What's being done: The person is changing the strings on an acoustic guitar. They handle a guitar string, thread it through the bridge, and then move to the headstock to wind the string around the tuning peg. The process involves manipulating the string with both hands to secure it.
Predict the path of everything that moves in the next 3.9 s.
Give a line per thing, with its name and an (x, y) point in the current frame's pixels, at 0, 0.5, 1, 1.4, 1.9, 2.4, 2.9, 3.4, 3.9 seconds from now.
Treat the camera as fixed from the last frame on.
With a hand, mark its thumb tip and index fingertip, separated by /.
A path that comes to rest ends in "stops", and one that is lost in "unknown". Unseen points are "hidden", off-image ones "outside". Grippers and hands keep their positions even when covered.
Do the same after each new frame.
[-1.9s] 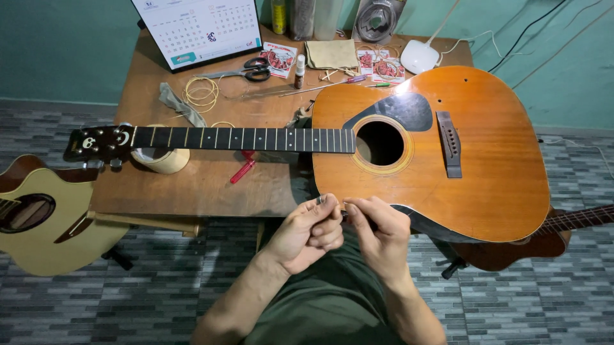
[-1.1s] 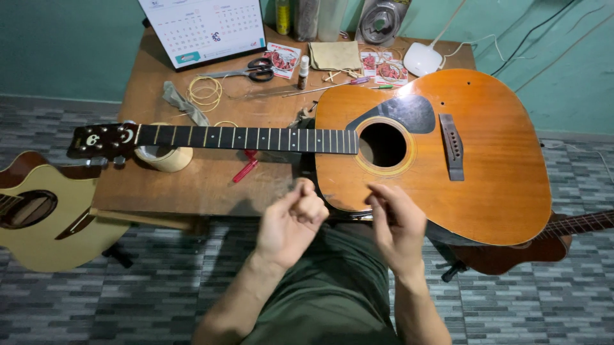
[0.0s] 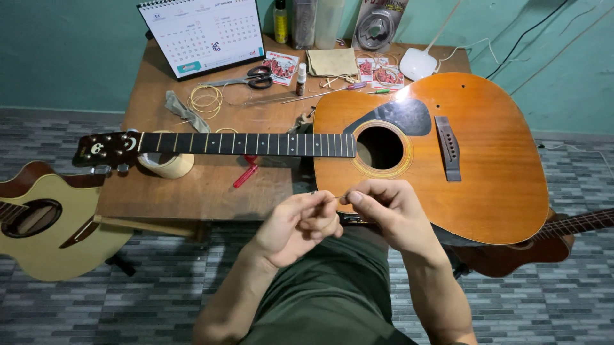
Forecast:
thin coiled guitar string: (340, 201) (329, 187) (337, 203) (336, 200) (345, 195) (332, 183) (332, 184) (344, 185) (346, 188)
left hand: (323, 194)/(323, 212) (295, 172)/(304, 188) (333, 189)/(342, 212) (326, 182)/(330, 202) (326, 181)/(340, 188) (314, 171)/(320, 179) (313, 173)/(321, 182) (327, 178)/(333, 193) (331, 180)/(337, 195)
right hand: (349, 195)/(346, 209) (362, 183)/(351, 173) (337, 217)/(331, 212) (345, 195)/(336, 198) (355, 183)/(348, 190) (354, 200)/(356, 181) (347, 201)/(354, 200) (361, 167)/(359, 169) (361, 173)/(356, 177)

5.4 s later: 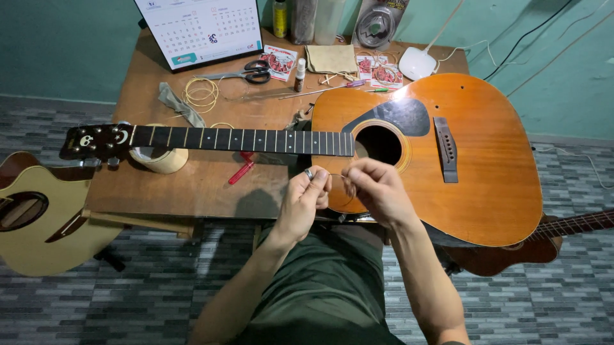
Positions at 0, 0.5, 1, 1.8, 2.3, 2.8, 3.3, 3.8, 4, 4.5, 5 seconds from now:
thin coiled guitar string: (338, 188) (324, 184) (327, 194) (331, 190) (328, 186) (321, 183) (331, 198) (332, 201) (331, 203) (333, 200) (341, 199)
left hand: (323, 171)/(330, 191) (303, 164)/(310, 182) (310, 172)/(318, 192) (312, 170)/(315, 189) (309, 170)/(318, 189) (298, 172)/(309, 186) (309, 192)/(322, 206) (312, 196)/(325, 211) (311, 191)/(322, 208) (327, 195)/(336, 176) (335, 197)/(338, 201)
right hand: (350, 170)/(345, 174) (356, 191)/(347, 184) (340, 191)/(329, 188) (356, 192)/(348, 180) (337, 196)/(330, 197) (351, 204)/(338, 192) (336, 194)/(351, 182) (350, 192)/(346, 188) (341, 218)/(339, 220) (341, 205)/(331, 202) (345, 210)/(337, 181)

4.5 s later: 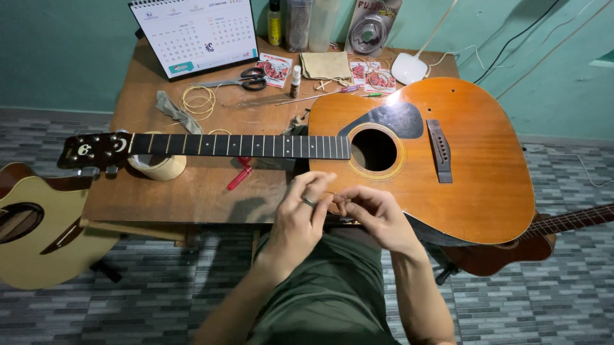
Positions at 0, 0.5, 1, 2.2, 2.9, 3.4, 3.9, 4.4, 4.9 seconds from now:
left hand: (326, 196)/(334, 177) (334, 198)/(337, 202) (309, 182)/(313, 176) (312, 188)/(315, 184) (324, 202)/(327, 198) (311, 194)/(314, 188) (321, 201)/(323, 195) (308, 196)/(307, 188) (313, 196)/(318, 192)
right hand: (340, 206)/(330, 203) (344, 210)/(335, 182) (346, 203)/(343, 195) (329, 209)/(352, 192) (339, 209)/(329, 210) (338, 208)/(360, 196) (348, 213)/(334, 217) (324, 213)/(347, 202) (347, 219)/(338, 224)

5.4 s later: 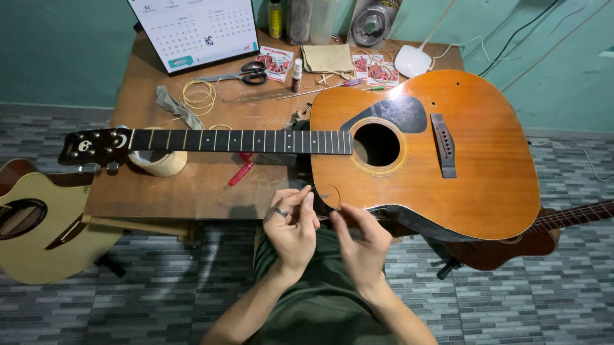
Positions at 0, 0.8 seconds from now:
left hand: (307, 195)/(309, 188) (317, 198)/(318, 196)
right hand: (332, 216)/(341, 205) (354, 196)/(354, 190)

